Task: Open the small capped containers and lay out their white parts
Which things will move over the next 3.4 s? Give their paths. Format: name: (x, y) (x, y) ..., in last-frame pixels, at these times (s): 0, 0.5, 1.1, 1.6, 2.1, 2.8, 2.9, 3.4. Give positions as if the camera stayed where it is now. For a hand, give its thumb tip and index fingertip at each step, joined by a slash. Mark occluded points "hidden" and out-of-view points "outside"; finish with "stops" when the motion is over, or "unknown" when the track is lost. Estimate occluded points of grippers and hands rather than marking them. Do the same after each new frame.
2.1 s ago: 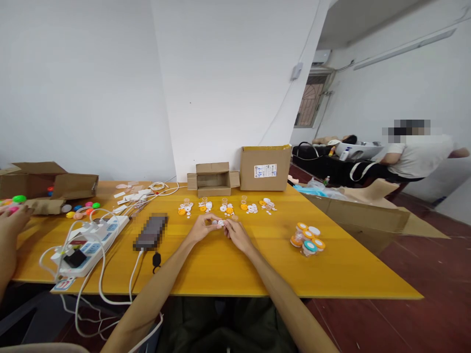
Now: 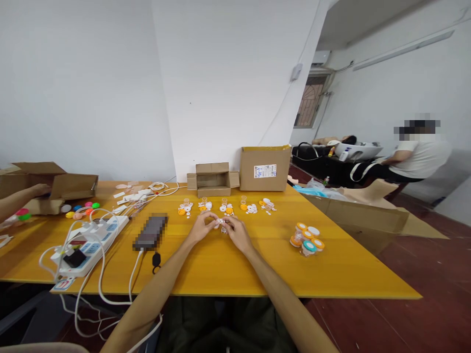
left hand: (219, 222)/(219, 222) (222, 226)/(221, 223) (222, 225)/(222, 223) (222, 225)/(222, 223) (222, 225)/(222, 223) (221, 223)/(221, 221) (221, 223)/(222, 221) (226, 233)/(227, 231)
right hand: (221, 222)/(218, 223) (222, 222)/(218, 223) (222, 221)/(222, 230) (222, 221)/(223, 231) (222, 220)/(223, 231) (224, 218)/(223, 230) (225, 217)/(224, 227) (229, 224)/(228, 226)

